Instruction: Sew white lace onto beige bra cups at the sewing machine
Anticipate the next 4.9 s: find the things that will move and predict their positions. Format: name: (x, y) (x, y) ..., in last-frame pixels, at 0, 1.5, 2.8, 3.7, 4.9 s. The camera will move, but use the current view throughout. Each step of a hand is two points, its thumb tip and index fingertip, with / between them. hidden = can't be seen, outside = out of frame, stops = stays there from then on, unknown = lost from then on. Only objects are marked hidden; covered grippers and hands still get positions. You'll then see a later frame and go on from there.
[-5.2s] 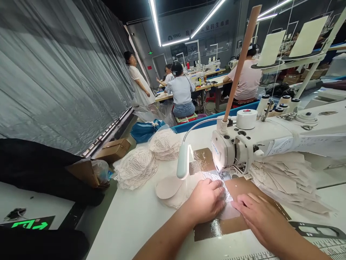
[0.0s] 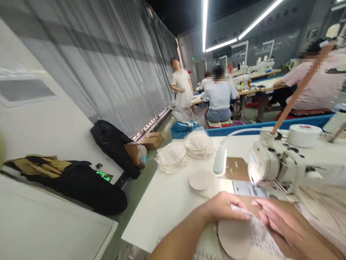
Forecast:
beige bra cup with white lace: (241, 235) (244, 240) (250, 210) (242, 197) (263, 248)
black thread snips: hidden (264, 220) (264, 212) (263, 214) (282, 229)
left hand: (255, 224)/(251, 219) (254, 220)/(252, 221) (254, 206)/(256, 191) (244, 197)/(252, 188) (257, 221)/(252, 220)

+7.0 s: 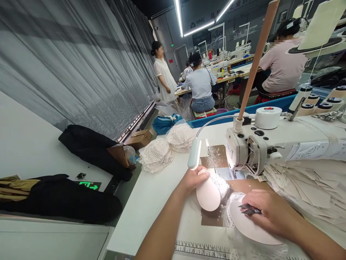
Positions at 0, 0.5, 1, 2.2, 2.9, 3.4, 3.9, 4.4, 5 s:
beige bra cup with white lace: (210, 194) (216, 203) (220, 209) (223, 223) (223, 225) (224, 226) (225, 219) (226, 225) (231, 222)
black thread snips: (249, 210) (242, 195) (244, 196) (242, 198) (241, 198) (239, 198) (243, 196) (240, 196) (242, 194)
left hand: (211, 174)/(208, 176) (216, 177)/(213, 185) (236, 206)/(233, 185) (237, 204)/(226, 208) (236, 207)/(227, 208) (237, 206)/(228, 206) (234, 200)/(229, 199) (233, 202)/(232, 205) (230, 194)/(226, 201)
right hand: (248, 209)/(255, 215) (234, 195)/(228, 178) (232, 194)/(239, 206) (235, 199)/(234, 203) (235, 200)/(232, 203) (232, 200)/(231, 200) (233, 195)/(235, 198) (234, 197)/(230, 201) (233, 193)/(239, 204)

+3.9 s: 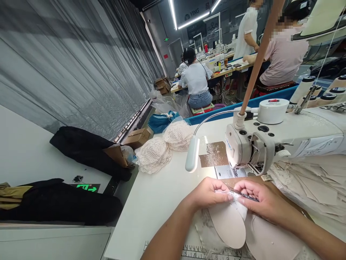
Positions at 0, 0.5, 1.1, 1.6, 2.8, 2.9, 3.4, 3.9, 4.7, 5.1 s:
beige bra cup with white lace: (228, 222) (229, 228) (234, 225) (234, 223) (238, 222) (235, 219) (230, 217) (232, 213) (231, 194) (230, 190)
left hand: (236, 201)/(230, 199) (236, 203)/(234, 206) (232, 195)/(228, 202) (237, 201)/(234, 197) (234, 214)/(233, 203) (227, 208)/(225, 199) (230, 202)/(227, 193) (226, 191)/(222, 193) (228, 198)/(234, 179) (225, 191)/(234, 173)
right hand: (235, 195)/(236, 198) (235, 198)/(232, 202) (235, 193)/(241, 204) (235, 191)/(246, 204) (237, 191)/(245, 203) (238, 196)/(249, 207) (235, 193)/(241, 203) (239, 189)/(240, 198) (256, 197)/(238, 185) (256, 195)/(238, 184)

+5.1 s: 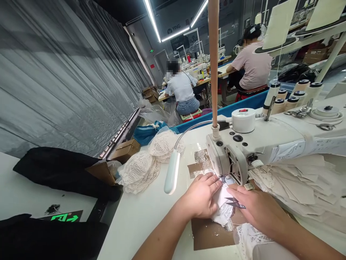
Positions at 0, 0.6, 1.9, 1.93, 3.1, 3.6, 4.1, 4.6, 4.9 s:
beige bra cup with white lace: (262, 244) (262, 244) outside outside outside outside (211, 241) (219, 222) (220, 215)
beige bra cup with white lace: (221, 202) (219, 197) (202, 183) (201, 183) (196, 184) (244, 205) (271, 247) (267, 241) (267, 241)
black thread snips: (235, 203) (237, 204) (246, 221) (246, 221) (210, 209) (251, 241) (277, 237) (240, 214) (241, 201)
left hand: (215, 204)/(223, 182) (225, 201)/(228, 188) (203, 184)/(204, 173) (202, 185)/(203, 173) (204, 254)/(209, 242) (182, 236)/(190, 224) (208, 209)/(213, 202) (230, 212)/(226, 192) (230, 207)/(225, 188)
right hand: (246, 203)/(228, 194) (243, 204)/(228, 196) (243, 228)/(248, 229) (245, 226)/(249, 230) (223, 209)/(201, 198) (268, 258)/(255, 250) (263, 233)/(285, 248) (241, 212)/(245, 219) (243, 202)/(238, 204)

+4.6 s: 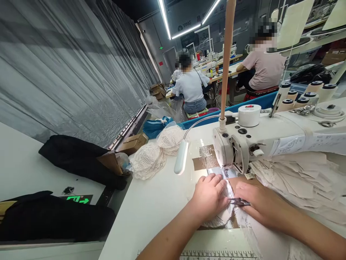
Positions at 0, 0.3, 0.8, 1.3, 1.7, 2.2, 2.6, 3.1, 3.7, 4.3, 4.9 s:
beige bra cup with white lace: (219, 206) (221, 202) (221, 204) (218, 202) (219, 201) (220, 203) (220, 204) (223, 207) (221, 205) (218, 198) (217, 192)
beige bra cup with white lace: (265, 235) (265, 235) (265, 235) (263, 229) (271, 225) (258, 210) stops
black thread snips: (239, 202) (241, 191) (235, 193) (239, 209) (242, 197) (241, 185) (240, 187) (240, 185) (239, 195) (237, 197) (237, 197)
left hand: (230, 200)/(227, 183) (230, 196)/(227, 179) (228, 195)/(225, 178) (227, 193)/(224, 179) (228, 194)/(226, 177) (227, 192)/(228, 184) (229, 194)/(228, 181) (233, 195)/(228, 181) (231, 197)/(230, 188) (225, 189)/(226, 185) (224, 191)/(229, 184)
right hand: (240, 200)/(243, 207) (242, 192)/(238, 194) (246, 194)/(228, 186) (255, 215)/(245, 215) (249, 198)/(238, 195) (245, 182)/(238, 183) (244, 184)/(233, 182) (245, 183)/(235, 182) (246, 192)/(232, 187) (245, 195)/(232, 192) (244, 196)/(231, 190)

